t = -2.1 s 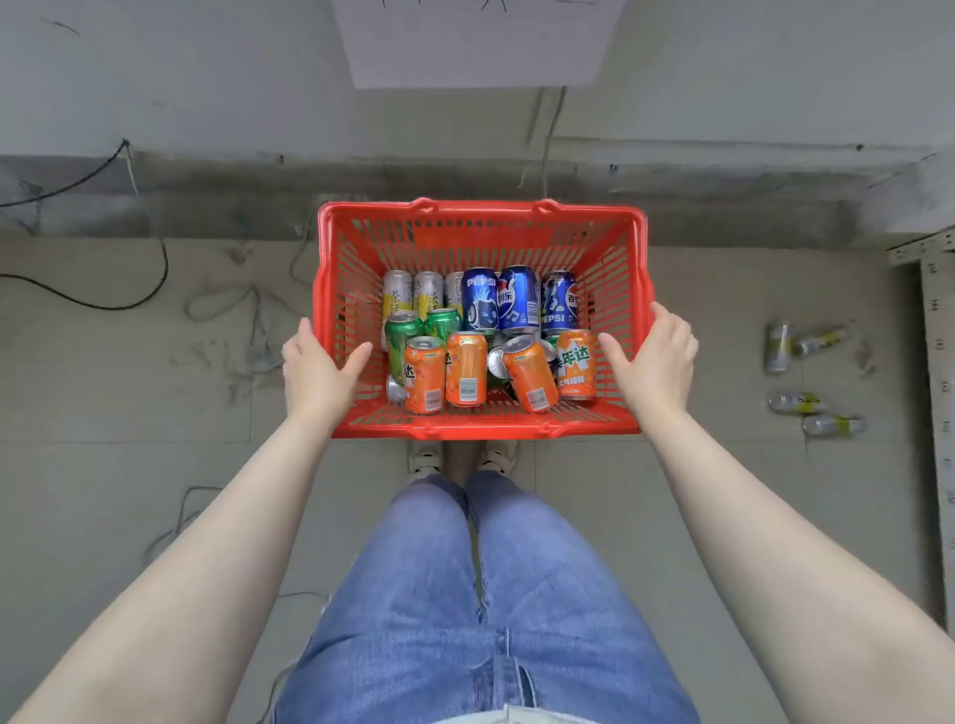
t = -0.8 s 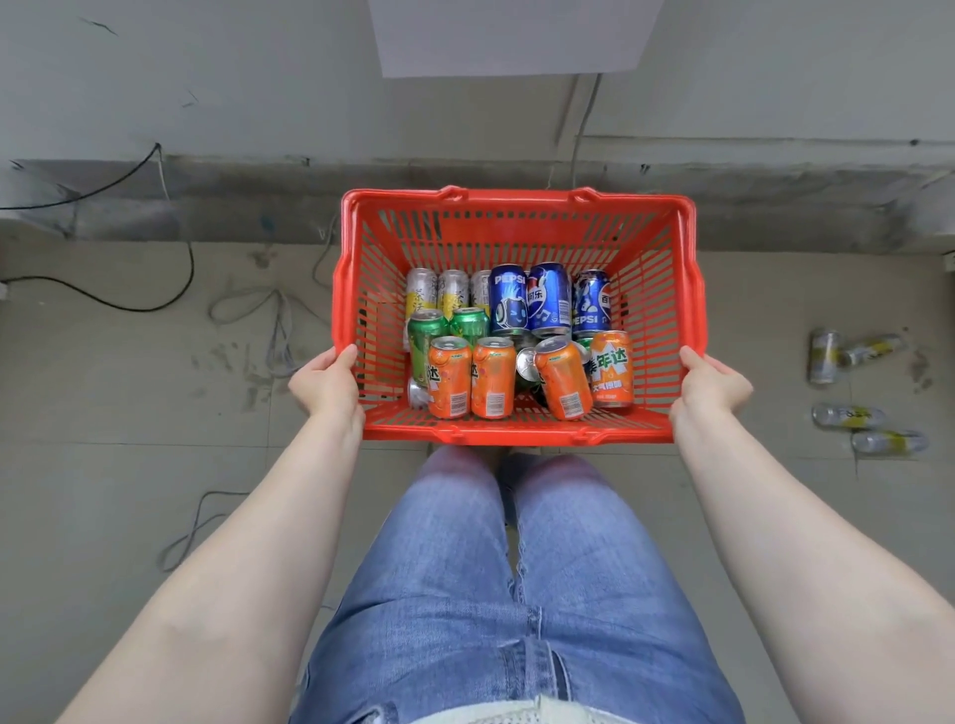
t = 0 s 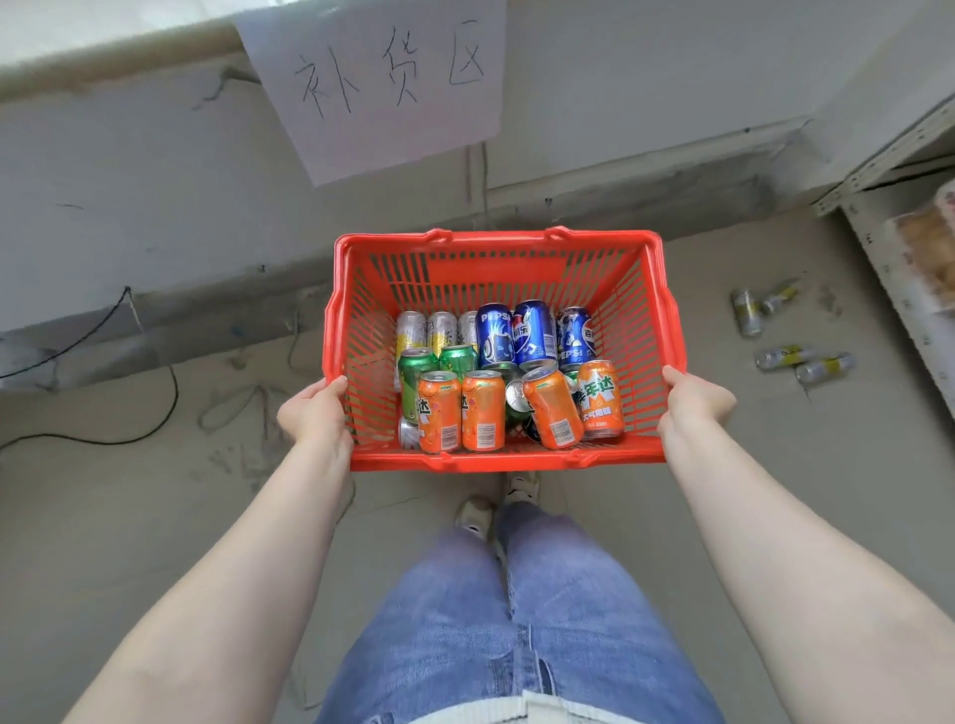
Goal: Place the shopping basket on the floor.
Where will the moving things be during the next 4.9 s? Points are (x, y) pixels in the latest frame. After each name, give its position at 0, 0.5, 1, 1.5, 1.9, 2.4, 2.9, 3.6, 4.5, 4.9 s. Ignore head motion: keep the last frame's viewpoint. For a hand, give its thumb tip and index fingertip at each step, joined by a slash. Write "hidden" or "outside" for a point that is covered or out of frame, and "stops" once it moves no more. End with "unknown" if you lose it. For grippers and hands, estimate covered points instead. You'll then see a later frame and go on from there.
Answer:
red shopping basket: (501, 349) (622, 415) (869, 565) outside outside outside outside outside outside outside
left hand: (351, 379)/(341, 374) (467, 363)/(461, 353) (730, 451)/(716, 435) outside outside outside outside outside outside outside
right hand: (655, 367)/(664, 371) (774, 514)/(787, 533) outside outside outside outside outside outside outside outside

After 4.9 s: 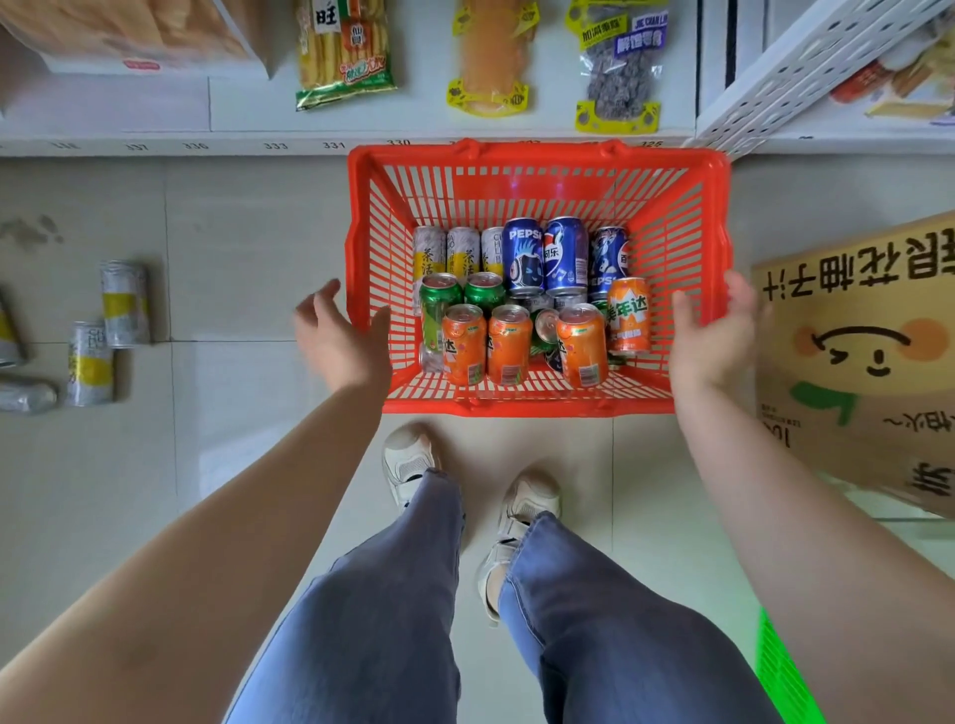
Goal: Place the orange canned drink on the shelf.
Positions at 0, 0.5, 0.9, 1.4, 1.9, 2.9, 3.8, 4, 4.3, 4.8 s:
orange soda can: (464, 345) (464, 345) (463, 341) (441, 317) (430, 321) hidden hidden hidden hidden hidden
left hand: (383, 307)/(335, 284) (462, 339)/(426, 320) (482, 342)/(440, 319) (446, 309)/(418, 299) (441, 309)/(428, 311) unknown
right hand: (680, 287)/(721, 280) (495, 336)/(527, 328) (501, 340)/(528, 333) (489, 349)/(531, 321) (489, 336)/(536, 301) unknown

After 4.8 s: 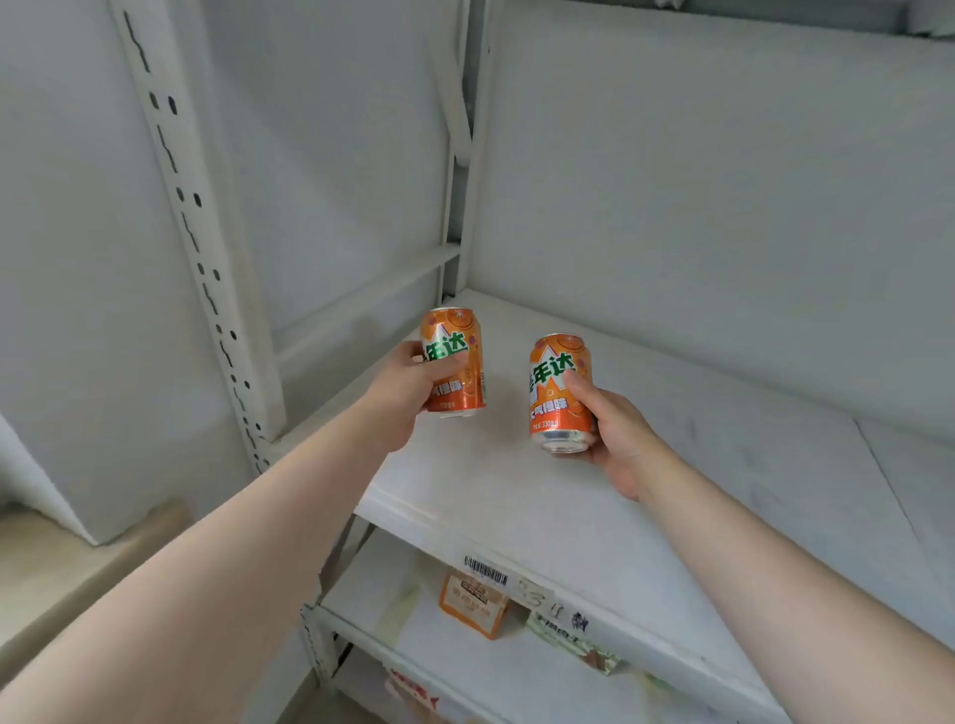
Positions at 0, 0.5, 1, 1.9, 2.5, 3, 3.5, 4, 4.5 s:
orange soda can: (452, 361) (499, 311) (499, 290) (503, 279) (503, 279) (503, 279) (503, 279) (503, 279) hidden
orange soda can: (561, 393) (581, 350) (569, 331) (477, 320) (482, 313) (483, 313) (485, 315) (485, 315) hidden
left hand: (467, 357)/(443, 346) (511, 314)/(488, 288) (508, 298)/(490, 273) (473, 305)/(472, 289) (482, 299)/(471, 281) (481, 298)/(455, 276) (482, 421)/(482, 358) outside unknown
right hand: (561, 375)/(543, 394) (586, 339)/(566, 349) (572, 324)/(557, 328) (471, 329)/(483, 304) (475, 322)/(486, 300) (484, 324)/(503, 298) (559, 422)/(580, 374) outside unknown

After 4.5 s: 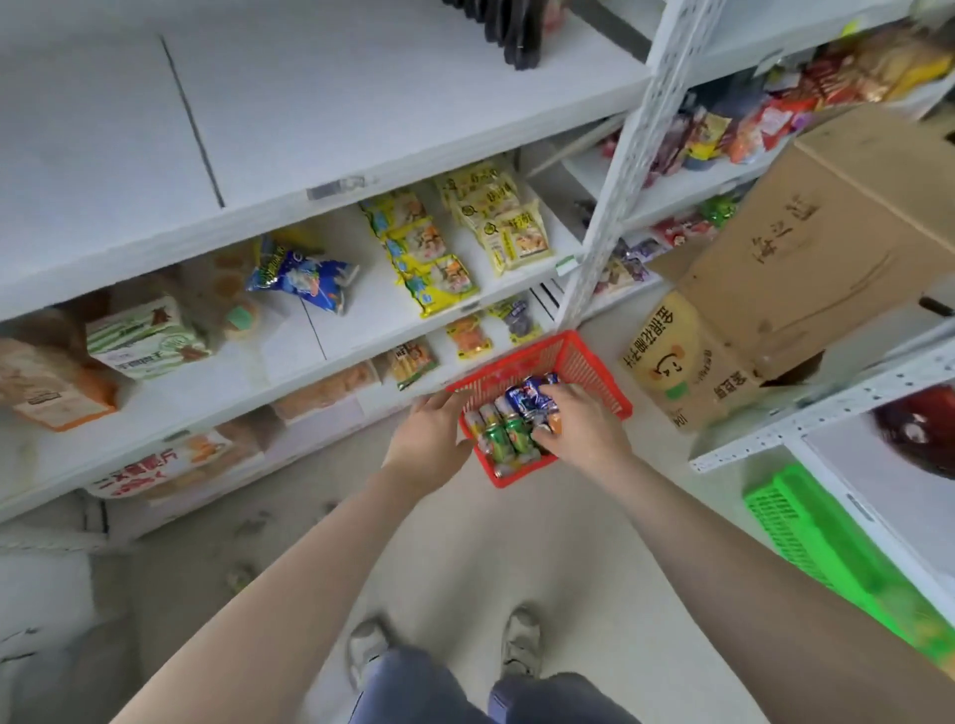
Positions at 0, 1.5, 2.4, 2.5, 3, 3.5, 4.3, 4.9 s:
orange soda can: hidden (572, 402) (545, 407) (542, 410) (532, 421) (544, 394) (397, 614) outside
orange soda can: hidden (590, 375) (579, 395) (578, 397) (572, 407) (593, 377) (449, 469) (103, 564)
left hand: (469, 435)/(469, 382) (574, 405)/(545, 402) (551, 400)/(533, 408) (548, 401)/(533, 410) (532, 410)/(528, 421) (547, 370)/(543, 396) (370, 614)/(401, 585) outside
right hand: (530, 429)/(541, 386) (596, 395)/(595, 383) (575, 407)/(586, 392) (572, 408)/(588, 392) (562, 407)/(575, 408) (591, 370)/(584, 378) (448, 472)/(444, 482) (38, 607)/(107, 562)

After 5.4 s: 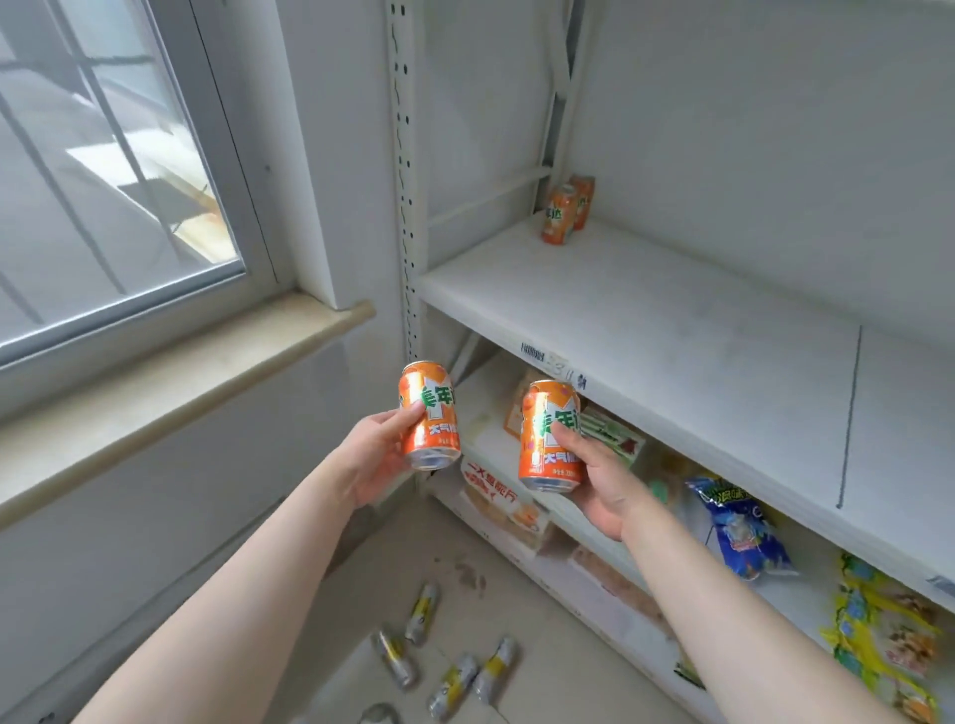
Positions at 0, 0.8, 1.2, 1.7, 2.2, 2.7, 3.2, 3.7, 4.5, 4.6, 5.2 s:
orange soda can: (430, 415) (535, 230) (541, 229) (544, 226) (549, 223) (550, 222) (554, 212) stops
orange soda can: (551, 436) (600, 259) (599, 254) (587, 251) (587, 248) (586, 248) (562, 243) (537, 234) stops
left hand: (426, 405)/(437, 418) (541, 235)/(529, 221) (540, 239)/(535, 210) (545, 237)/(539, 210) (548, 234)/(544, 211) (547, 234)/(544, 212) (532, 224)/(524, 207) (516, 204)/(518, 204) (496, 243)/(497, 235) (493, 257)/(495, 244) (587, 560)/(609, 521)
right hand: (549, 429)/(540, 431) (595, 245)/(589, 258) (593, 243)/(590, 253) (581, 241)/(581, 249) (581, 238)/(582, 246) (580, 241)/(581, 247) (548, 244)/(561, 236) (518, 241)/(546, 232) (535, 262)/(565, 252) (542, 277)/(571, 264) (644, 628)/(683, 591)

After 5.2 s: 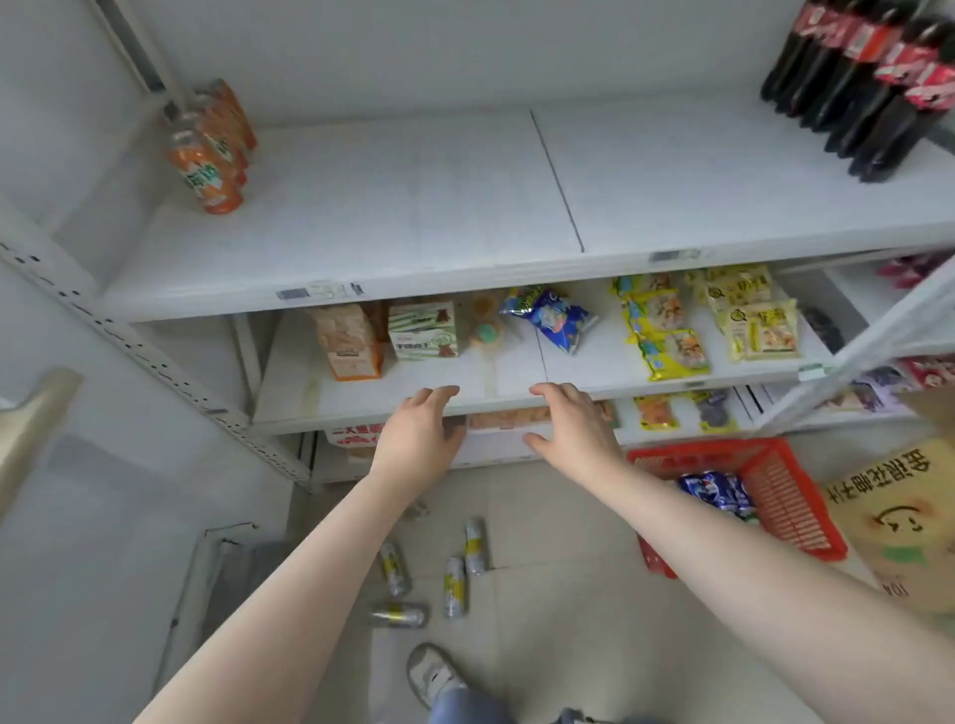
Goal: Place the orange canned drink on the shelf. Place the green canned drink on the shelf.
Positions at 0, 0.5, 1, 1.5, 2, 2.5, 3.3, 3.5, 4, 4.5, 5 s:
green 7-Up can: hidden (669, 530) (669, 530) (669, 530) (669, 530) (667, 527) (673, 506) (695, 509) (773, 497) (824, 535) (557, 565)
green 7-Up can: hidden (691, 530) (691, 530) (691, 530) (691, 530) (690, 527) (699, 518) (731, 507) (850, 487) (891, 492) (677, 484)
left hand: (457, 424)/(454, 383) (831, 612)/(818, 567) (803, 538)/(785, 520) (754, 498)/(736, 489) (693, 531)/(671, 525) (673, 523)/(656, 522) (682, 505)/(659, 501) (704, 499)/(684, 511) (781, 485)/(780, 496) (828, 538)/(809, 518) (586, 555)/(561, 553)
right hand: (525, 434)/(533, 388) (922, 641)/(932, 594) (914, 559)/(915, 528) (811, 502)/(810, 485) (719, 530)/(722, 518) (694, 530)/(701, 526) (691, 522)/(706, 519) (729, 513)/(732, 509) (853, 490)/(836, 483) (907, 493)/(859, 499) (719, 504)/(635, 480)

